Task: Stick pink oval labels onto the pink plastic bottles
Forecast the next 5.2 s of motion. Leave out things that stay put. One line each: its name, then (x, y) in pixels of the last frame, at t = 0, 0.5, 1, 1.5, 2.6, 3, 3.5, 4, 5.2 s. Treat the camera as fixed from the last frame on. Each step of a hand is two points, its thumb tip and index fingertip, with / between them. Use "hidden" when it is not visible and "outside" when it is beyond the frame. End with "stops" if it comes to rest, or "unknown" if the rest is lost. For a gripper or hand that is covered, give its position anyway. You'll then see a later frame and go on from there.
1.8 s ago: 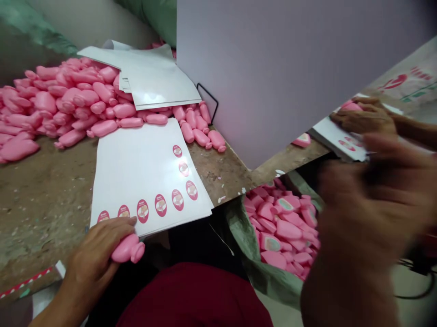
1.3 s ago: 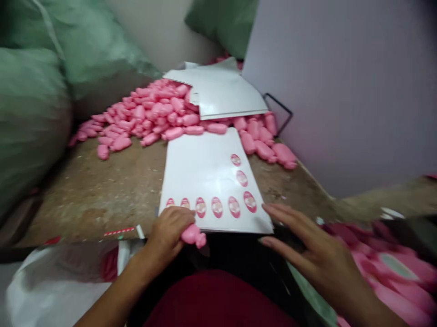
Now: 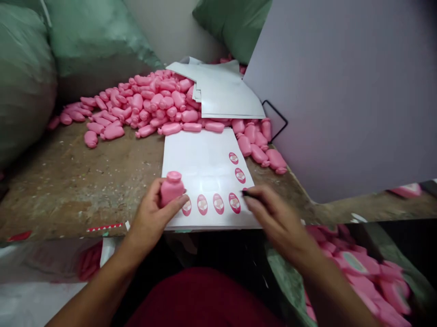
pink plastic bottle: (172, 189) (182, 183) (183, 183) (182, 182) (198, 201) (192, 202) (199, 203) (206, 206) hidden
black pointed craft tool: (248, 193) (217, 197) (218, 198) (220, 199) hidden hidden hidden hidden hidden
pink oval label: (202, 204) (202, 204) (202, 204) (202, 204) (203, 210) (223, 212) (213, 213) (249, 221) hidden
left hand: (187, 193)/(178, 186) (196, 179)/(187, 174) (197, 180)/(188, 173) (192, 179)/(186, 172) (185, 177)/(208, 182) (185, 183)/(200, 182) (194, 184)/(206, 185) (201, 187)/(211, 187) unknown
right hand: (247, 197)/(239, 198) (214, 197)/(213, 198) (214, 197)/(213, 198) (213, 199)/(213, 199) (204, 197)/(218, 205) (230, 195)/(242, 202) (222, 202)/(230, 208) (243, 204)/(248, 210) unknown

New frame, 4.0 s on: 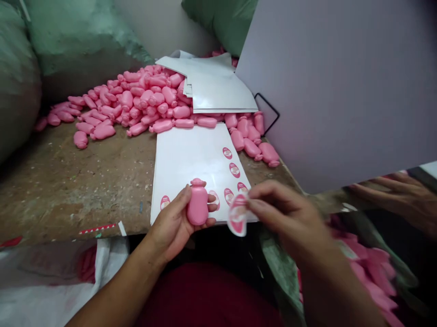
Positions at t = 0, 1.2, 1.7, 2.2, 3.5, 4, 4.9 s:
pink plastic bottle: (198, 203) hidden hidden (234, 237) (181, 206) (182, 206) (183, 203)
pink oval label: (238, 215) hidden hidden hidden (179, 210) (182, 211) (185, 210)

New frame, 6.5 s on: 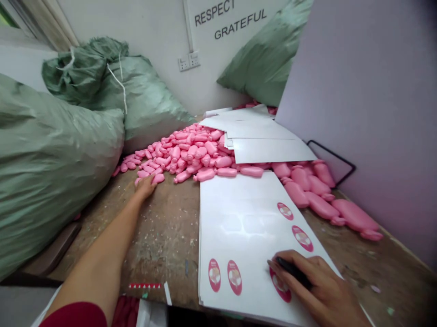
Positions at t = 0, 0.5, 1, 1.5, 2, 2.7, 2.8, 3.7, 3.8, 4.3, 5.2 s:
pink plastic bottle: hidden (219, 250) (216, 258) (213, 255) (213, 253) (211, 253) (211, 252) (211, 252) (211, 252) (209, 261) outside
black pointed craft tool: (290, 270) (299, 272) (279, 284) (256, 271) (254, 269) (253, 266) (254, 266) (258, 273) (256, 272) (267, 277) (252, 293)
right hand: (274, 261)/(268, 258) (269, 266)/(263, 253) (254, 276)/(256, 264) (250, 269)/(246, 267) (247, 264)/(247, 267) (245, 261)/(246, 263) (246, 262)/(246, 263) (249, 266)/(249, 268) (248, 266)/(249, 268) (256, 275)/(250, 269) (257, 291)/(252, 292)

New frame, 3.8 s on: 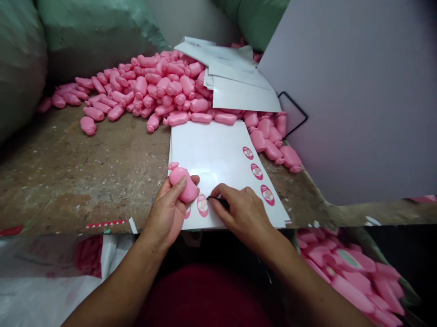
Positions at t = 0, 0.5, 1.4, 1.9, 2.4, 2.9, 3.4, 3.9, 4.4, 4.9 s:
pink plastic bottle: (183, 183) (182, 185) (205, 244) (206, 246) (205, 246) (202, 241) (193, 223) (210, 239) (195, 214) (205, 217)
black pointed craft tool: (218, 200) (228, 200) (214, 214) (211, 215) (212, 216) (247, 189) (262, 194) (281, 200) (261, 213) (246, 212)
pink oval label: (202, 205) (202, 205) (202, 205) (202, 205) (202, 205) (224, 169) (212, 192) (242, 207) (223, 224) (220, 229)
left hand: (185, 177)/(182, 167) (189, 184)/(186, 173) (189, 244)/(209, 230) (192, 243)/(211, 230) (190, 244)/(210, 232) (197, 244)/(211, 226) (209, 234)/(206, 212) (227, 254)/(219, 224) (205, 204)/(200, 191) (191, 193)/(209, 190)
right hand: (213, 196)/(213, 198) (220, 200)/(214, 198) (218, 212)/(213, 213) (216, 212)/(211, 215) (217, 214)/(211, 215) (238, 191)/(225, 184) (233, 228)/(222, 199) (249, 198)/(246, 201) (229, 215)/(231, 217) (219, 216)/(220, 185)

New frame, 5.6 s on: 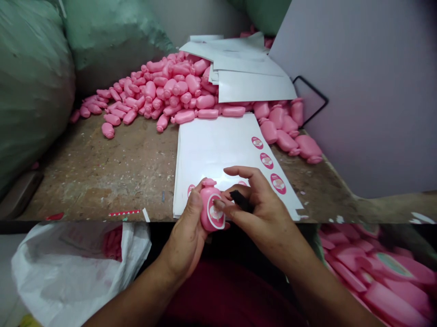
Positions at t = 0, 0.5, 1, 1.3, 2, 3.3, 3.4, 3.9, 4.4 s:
pink plastic bottle: (211, 206) (211, 206) (210, 200) (208, 201) (203, 210) hidden hidden hidden hidden
pink plastic bottle: (163, 123) (163, 123) (163, 123) (163, 123) (163, 123) (155, 143) (155, 151) (183, 161) (184, 162)
black pointed craft tool: (240, 200) (240, 199) (237, 201) (232, 199) (236, 190) (224, 196) (215, 194) (207, 185) (206, 186)
pink oval label: (216, 212) (217, 210) (216, 212) (211, 208) (203, 211) hidden hidden hidden hidden
left hand: (195, 184)/(213, 182) (198, 185)/(214, 182) (211, 195)/(208, 178) (212, 194)/(210, 177) (214, 229)/(208, 184) (161, 148)/(153, 141) (160, 155)/(150, 149) (189, 157)/(184, 152) (189, 157)/(185, 153)
right hand: (216, 198)/(222, 175) (216, 198)/(219, 176) (216, 197)/(216, 178) (217, 197)/(215, 181) (215, 191)/(219, 194) (221, 192)/(212, 192) (213, 192)/(205, 192) (207, 186)/(204, 187) (206, 186)/(203, 189)

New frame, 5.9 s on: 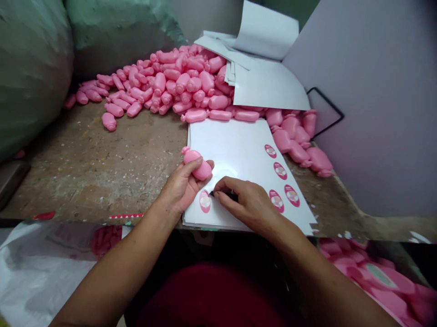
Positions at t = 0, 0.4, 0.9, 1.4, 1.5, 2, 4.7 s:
pink plastic bottle: (197, 164) (196, 164) (231, 190) (259, 220) (260, 220) (255, 216) hidden
black pointed craft tool: (222, 193) (219, 194) hidden hidden hidden hidden (274, 204)
pink oval label: (205, 201) (205, 201) (236, 213) (236, 216) (236, 215) (234, 211) hidden
left hand: (201, 159)/(199, 156) (200, 158)/(199, 157) (226, 175)/(225, 167) (219, 180)/(240, 186) (220, 180)/(240, 187) (222, 179)/(239, 185) (199, 123)/(192, 111)
right hand: (218, 192)/(215, 195) (209, 194)/(219, 199) (240, 200)/(241, 206) (241, 204)/(243, 212) (241, 203)/(244, 212) (239, 199)/(243, 209) (259, 201)/(255, 201)

